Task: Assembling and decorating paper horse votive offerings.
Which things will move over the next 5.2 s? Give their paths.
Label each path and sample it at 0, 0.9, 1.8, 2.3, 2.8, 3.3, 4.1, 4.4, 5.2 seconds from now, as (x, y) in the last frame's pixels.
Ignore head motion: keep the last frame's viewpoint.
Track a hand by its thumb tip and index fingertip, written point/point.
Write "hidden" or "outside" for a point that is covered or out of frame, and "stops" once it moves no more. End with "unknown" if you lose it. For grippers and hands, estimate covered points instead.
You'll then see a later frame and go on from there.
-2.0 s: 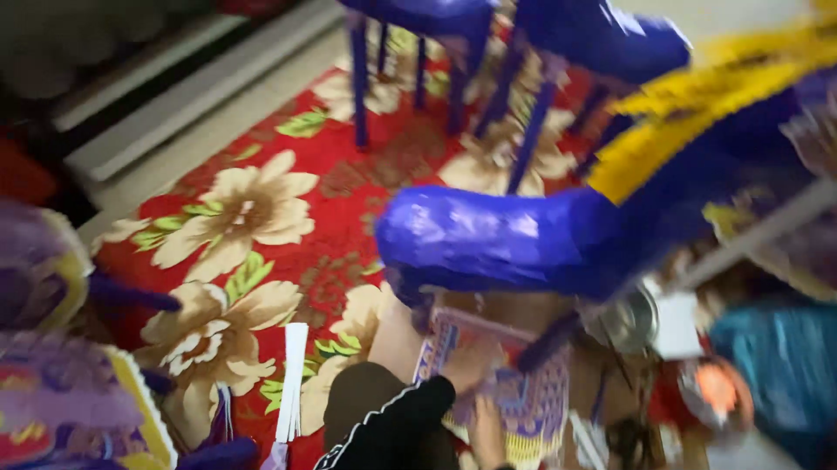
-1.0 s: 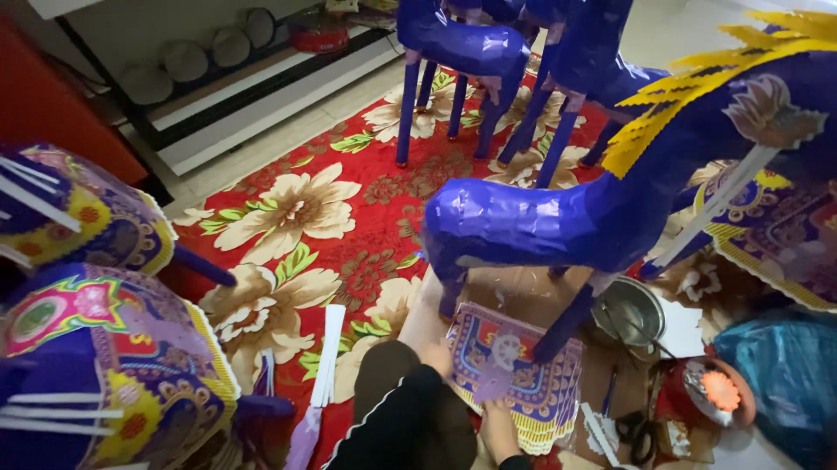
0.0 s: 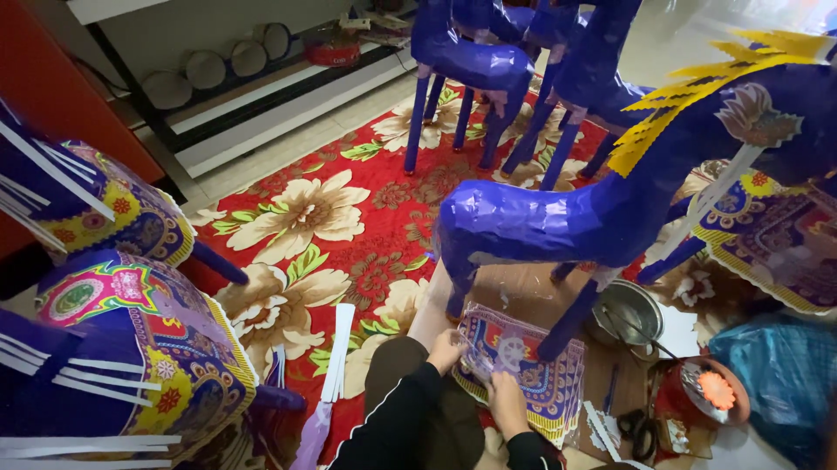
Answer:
patterned saddle cloth sheet with wheel emblem: (507, 359) (507, 349) (486, 412) (463, 409) (461, 388) (485, 363) (501, 324) (508, 316) (521, 290)
left hand: (471, 340)/(465, 329) (482, 387)/(480, 379) (464, 349)/(467, 339) (448, 346)/(445, 340) (448, 329)/(452, 335) (430, 302)/(435, 301) (434, 275)/(438, 272) (437, 272)/(438, 274) (442, 260)/(437, 263)
right hand: (486, 382)/(493, 381) (528, 361)/(526, 353) (449, 438)/(427, 413) (428, 439)/(404, 416) (477, 363)/(480, 326) (558, 354)/(551, 351) (592, 326)/(591, 319) (605, 317)/(603, 315) (601, 295)/(612, 301)

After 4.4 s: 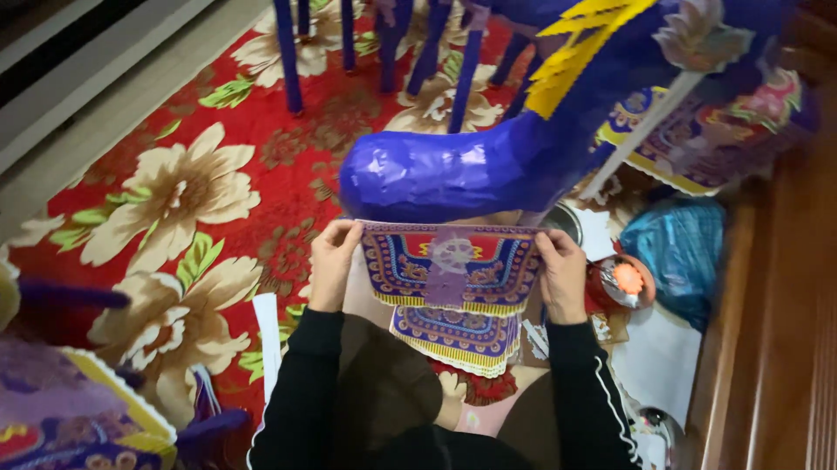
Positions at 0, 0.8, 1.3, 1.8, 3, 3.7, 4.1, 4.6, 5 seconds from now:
patterned saddle cloth sheet with wheel emblem: (449, 265) (453, 237) (451, 238) (462, 238) (451, 230) stops
left hand: (359, 227)/(361, 229) (361, 215)/(357, 219) (363, 211)/(351, 212) (463, 178)/(441, 143) (447, 167)/(430, 144) (439, 165)/(425, 108) (350, 197)/(327, 142) (355, 200)/(341, 151) (344, 196)/(325, 144)
right hand: (542, 236)/(540, 234) (538, 217)/(549, 221) (536, 214)/(547, 217) (535, 210)/(547, 213) (486, 227)/(485, 204) (551, 223)/(569, 212) (445, 220)/(437, 202) (380, 206)/(386, 145) (399, 240)/(405, 187)

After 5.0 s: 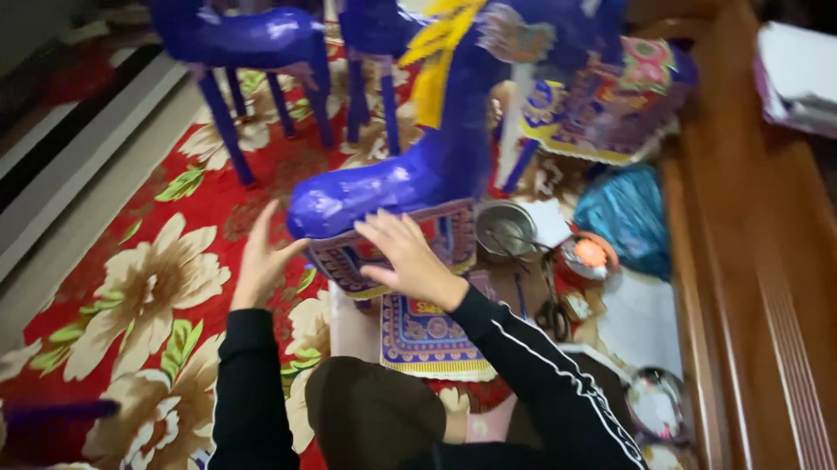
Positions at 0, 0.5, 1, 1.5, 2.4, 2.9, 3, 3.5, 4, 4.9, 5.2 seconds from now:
pink and green saddle cutout with white back: (545, 222) (545, 222) (545, 222) (545, 222) (545, 222) (615, 270) (582, 286) (436, 353) (424, 338) (430, 327) (433, 326)
thin dark glue brush: (526, 242) (526, 242) (526, 242) (526, 242) (526, 242) (526, 242) (526, 242) (527, 245) (527, 247) (550, 288) (456, 333)
left hand: (311, 245)/(283, 202) (244, 275)/(214, 273) (370, 326)/(380, 318) (384, 353)/(404, 341) (377, 362)/(403, 360) (397, 358)/(419, 360) (404, 357)/(426, 360) (416, 363)/(421, 347) (410, 348)/(412, 336) (420, 350)/(420, 341) (426, 353)/(424, 341)
right hand: (366, 272)/(359, 222) (506, 329)/(505, 315) (652, 338)/(652, 341) (568, 279)/(567, 279) (562, 264)/(565, 265) (614, 276)/(623, 284) (566, 306)/(575, 306) (464, 347)/(457, 345) (521, 276)/(520, 268) (537, 314)/(533, 307) (484, 362)/(470, 344)

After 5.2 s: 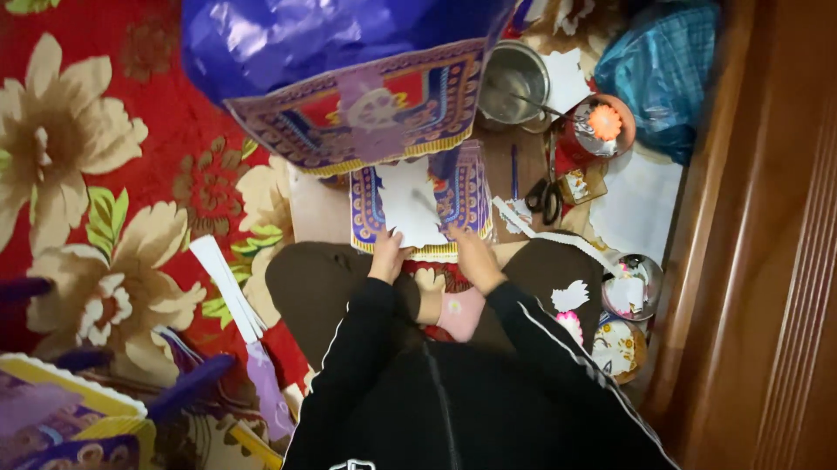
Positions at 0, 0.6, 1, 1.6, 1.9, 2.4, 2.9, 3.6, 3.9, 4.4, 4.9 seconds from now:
thin dark glue brush: (434, 217) (426, 247) (445, 270) (410, 230) (459, 237) (401, 184) (429, 191) (431, 191) (466, 163) (527, 116) (514, 105)
left hand: (401, 231)/(399, 218) (396, 223)/(401, 221) (391, 223)/(400, 221) (410, 235)/(409, 224) (410, 235)/(410, 227) (420, 234)/(412, 220) (406, 220)/(403, 209) (401, 220)/(396, 209) (397, 213)/(395, 209) (396, 216)/(396, 197) (375, 192)/(371, 185)
right hand: (464, 242)/(450, 224) (460, 281)/(443, 262) (463, 298)/(456, 276) (447, 258)/(431, 241) (494, 272)/(475, 250) (433, 224)/(417, 198) (449, 236)/(440, 208) (455, 227)/(446, 201) (485, 244)/(484, 236) (542, 125)/(546, 115) (446, 196)/(436, 185)

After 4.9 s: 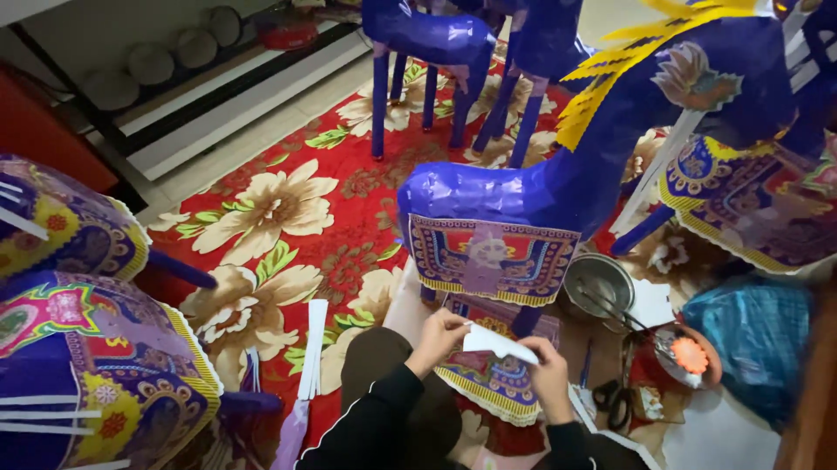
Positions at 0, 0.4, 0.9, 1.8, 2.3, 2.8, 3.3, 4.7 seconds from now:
pink and green saddle cutout with white back: (497, 345) (480, 306) (485, 207) (482, 204) (484, 226) (482, 221) (476, 205) (467, 202)
left hand: (468, 328)/(467, 321) (440, 279)/(446, 270) (446, 178)/(447, 168) (478, 231)/(459, 175) (473, 236)/(450, 178) (470, 237)/(446, 175) (462, 243)/(453, 175) (397, 331)/(396, 333)
right hand: (526, 356)/(521, 342) (515, 287)/(514, 279) (505, 181)/(505, 176) (488, 171)/(492, 169) (448, 170)/(448, 170) (461, 164)/(461, 154) (472, 239)/(477, 193) (534, 310)/(543, 313)

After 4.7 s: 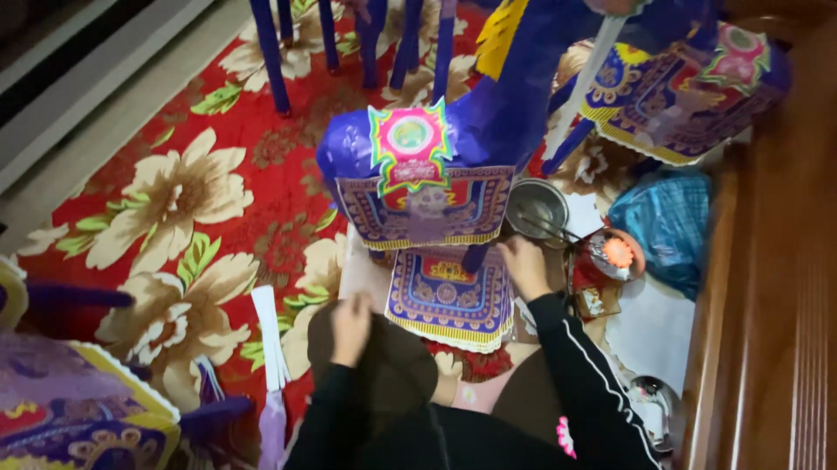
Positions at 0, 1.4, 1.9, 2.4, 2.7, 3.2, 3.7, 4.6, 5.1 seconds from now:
purple paper horse with yellow mane: (481, 128) (439, 137) (435, 138) (402, 136) (403, 133) (404, 158) (394, 173) (398, 132) (398, 132)
patterned saddle cloth sheet with wheel emblem: (425, 209) (356, 196) (495, 175) (480, 181) (473, 187) (490, 202) (483, 196) (491, 164) (491, 164)
pink and green saddle cutout with white back: (411, 146) (372, 117) (408, 112) (444, 108) (439, 102) (463, 122) (458, 119) (470, 88) (470, 88)
left hand: (366, 297)/(366, 299) (391, 265)/(379, 249) (390, 254)/(392, 246) (384, 259)/(382, 251) (382, 255)/(376, 245) (371, 232)/(362, 219) (358, 219)/(345, 205) (369, 291)/(366, 282) (383, 302)/(382, 295)
right hand: (497, 244)/(506, 246) (453, 242)/(459, 234) (469, 248)/(481, 232) (499, 231)/(495, 225) (482, 234)/(478, 226) (473, 128)/(474, 104) (456, 159)/(464, 120) (593, 328)/(593, 333) (600, 346)/(603, 347)

